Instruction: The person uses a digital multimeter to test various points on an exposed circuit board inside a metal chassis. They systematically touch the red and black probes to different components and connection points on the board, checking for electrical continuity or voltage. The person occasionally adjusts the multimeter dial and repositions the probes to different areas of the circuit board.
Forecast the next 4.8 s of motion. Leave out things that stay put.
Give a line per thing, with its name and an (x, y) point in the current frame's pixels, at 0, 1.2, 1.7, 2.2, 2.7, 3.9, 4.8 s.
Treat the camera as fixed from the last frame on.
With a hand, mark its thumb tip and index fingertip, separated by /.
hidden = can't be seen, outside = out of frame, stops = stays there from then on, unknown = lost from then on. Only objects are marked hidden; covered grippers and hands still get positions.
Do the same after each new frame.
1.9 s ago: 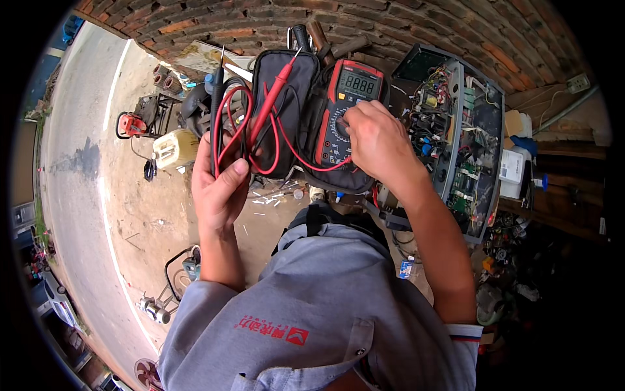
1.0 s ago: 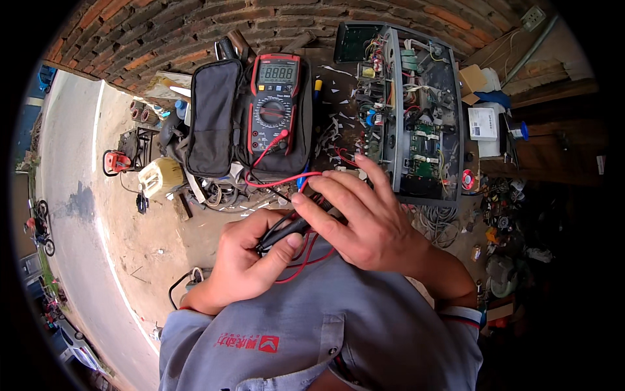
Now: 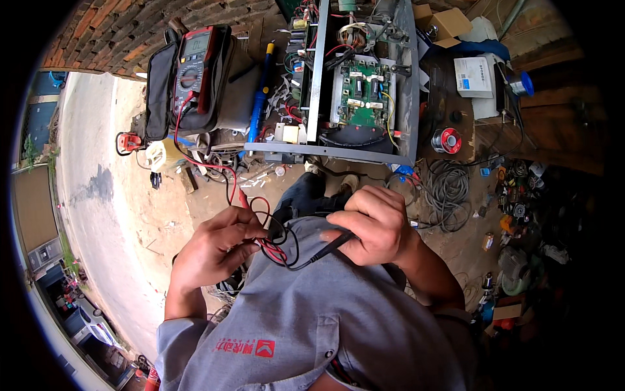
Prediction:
red multimeter test probe: (248, 213) (307, 192) (364, 189) (354, 182) (378, 207) (410, 199) (375, 223)
black multimeter test probe: (337, 242) (387, 187) (385, 197) (408, 200) hidden (261, 97) (367, 187)
left hand: (259, 253)/(264, 236) (310, 235)/(320, 211) (350, 220)/(356, 202) (355, 213)/(353, 173) (362, 225)/(372, 198) (201, 153)/(228, 100) (348, 276)/(367, 216)
right hand: (323, 237)/(338, 217) (360, 207)/(380, 176) (362, 210)/(373, 186) (385, 200)/(394, 178) (361, 220)/(381, 185) (404, 195)/(418, 181) (364, 225)/(379, 200)

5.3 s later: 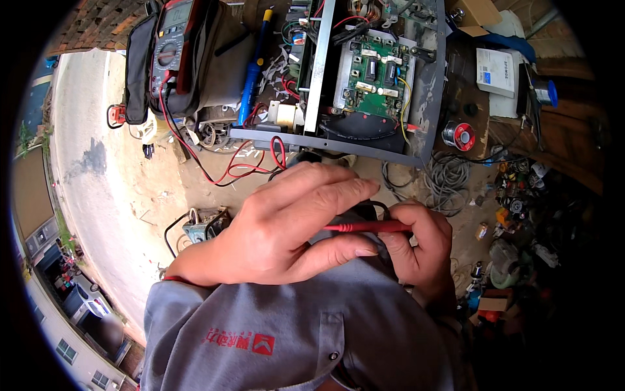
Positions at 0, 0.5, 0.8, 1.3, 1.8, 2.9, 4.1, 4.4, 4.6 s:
red multimeter test probe: (379, 227) (383, 192) (429, 206) (490, 229) (451, 182) (418, 177) (429, 176) stops
black multimeter test probe: (375, 216) (377, 238) (246, 189) (197, 172) (254, 141) (324, 159) stops
left hand: (370, 256)/(364, 186) (357, 245)/(382, 233) (220, 217)/(284, 203) (192, 188)/(192, 147) (254, 167)/(254, 147) (356, 157)/(349, 142) stops
right hand: (378, 228)/(391, 215) (379, 200)/(373, 203) (429, 204)/(436, 193) (489, 206)/(492, 203) (448, 183)/(456, 173) (404, 149)/(412, 145) (410, 148)/(417, 146) stops

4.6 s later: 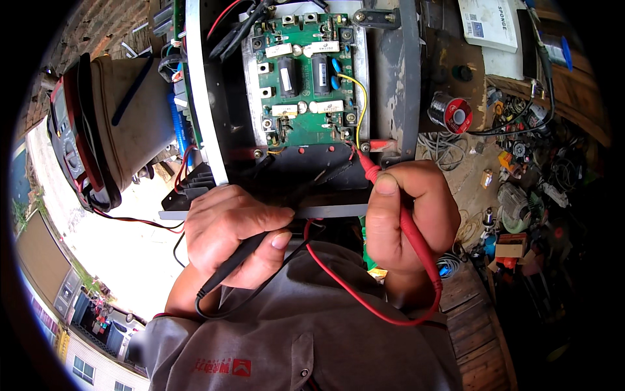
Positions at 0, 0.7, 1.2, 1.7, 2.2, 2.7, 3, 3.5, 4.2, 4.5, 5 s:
red multimeter test probe: (406, 223) (412, 217) (431, 205) outside outside outside outside outside (406, 38) (410, 45) (387, 36)
black multimeter test probe: (247, 247) (251, 250) (213, 207) (207, 147) (207, 137) (207, 126) (207, 124) (208, 121) stops
left hand: (291, 230)/(278, 216) (295, 233)/(285, 217) (259, 181)/(243, 153) (236, 106)/(226, 85) (241, 93)/(232, 77) (241, 88)/(236, 70) (242, 86)/(235, 67) (242, 84)/(234, 65) (242, 77)/(230, 66) stops
right hand: (378, 179)/(389, 178) (391, 182)/(394, 185) (427, 190)/(428, 172) outside outside outside outside outside (370, 47)/(371, 24) (368, 43)/(366, 28) (339, 36)/(343, 27)

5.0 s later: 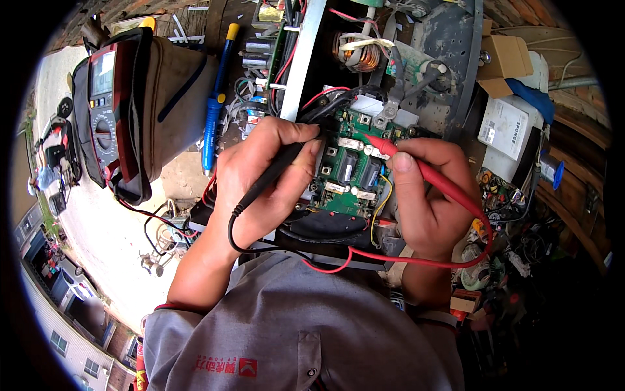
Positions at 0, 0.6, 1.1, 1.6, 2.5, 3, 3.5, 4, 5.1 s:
red multimeter test probe: (428, 173) (412, 158) (418, 157) (417, 150) (411, 151) (410, 150) (406, 150) (417, 149) (422, 142)
black multimeter test probe: (271, 173) (277, 175) (305, 170) (318, 158) (298, 167) (296, 166) (301, 163) (335, 154) (335, 143)
left hand: (313, 148)/(306, 133) (315, 150)/(311, 135) (328, 154)/(325, 137) (330, 150)/(324, 133) (325, 148)/(314, 134) (325, 145)/(314, 129) (326, 147)/(313, 131) (340, 140)/(325, 128) (340, 133)/(327, 119)
right hand: (398, 157)/(403, 150) (384, 143)/(387, 137) (395, 144)/(398, 140) (394, 138)/(398, 133) (382, 134)/(387, 131) (380, 135)/(385, 131) (380, 134)/(384, 130) (392, 135)/(394, 131) (392, 128)/(395, 125)

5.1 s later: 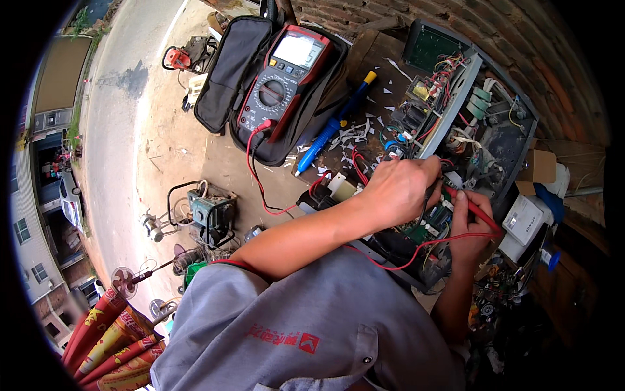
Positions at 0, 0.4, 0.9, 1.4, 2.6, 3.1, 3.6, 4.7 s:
red multimeter test probe: (474, 208) (470, 208) (471, 211) (475, 213) (469, 223) stops
black multimeter test probe: (430, 191) (417, 179) (409, 168) (402, 160) (391, 177) stops
left hand: (435, 186)/(431, 175) (434, 181)/(427, 169) (425, 176)/(424, 164) (425, 172)/(423, 162) (418, 182)/(417, 170) stops
right hand: (459, 194)/(461, 193) (453, 194)/(456, 192) (455, 194)/(458, 194) (459, 196)/(462, 194) (451, 211)/(461, 202) stops

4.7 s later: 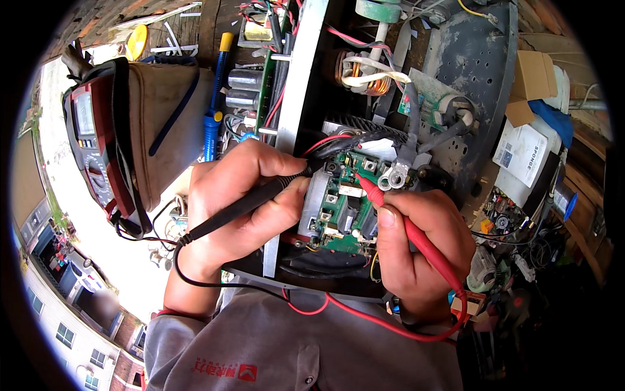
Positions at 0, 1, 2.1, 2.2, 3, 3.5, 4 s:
red multimeter test probe: (412, 232) (412, 230) (413, 224) (416, 221) (427, 199) (434, 216) (421, 215)
black multimeter test probe: (246, 203) (254, 222) (264, 219) (274, 217) (305, 196) (271, 190) (266, 189)
left hand: (298, 186)/(290, 171) (307, 192)/(297, 175) (315, 190)/(301, 175) (322, 189)/(309, 174) (330, 187)/(317, 171) (315, 175)/(304, 164) (314, 172)/(301, 164)
right hand: (378, 210)/(394, 193) (379, 207)/(394, 193) (381, 198)/(392, 191) (384, 197)/(392, 191) (403, 183)/(406, 181) (405, 189)/(409, 189) (390, 188)/(395, 186)

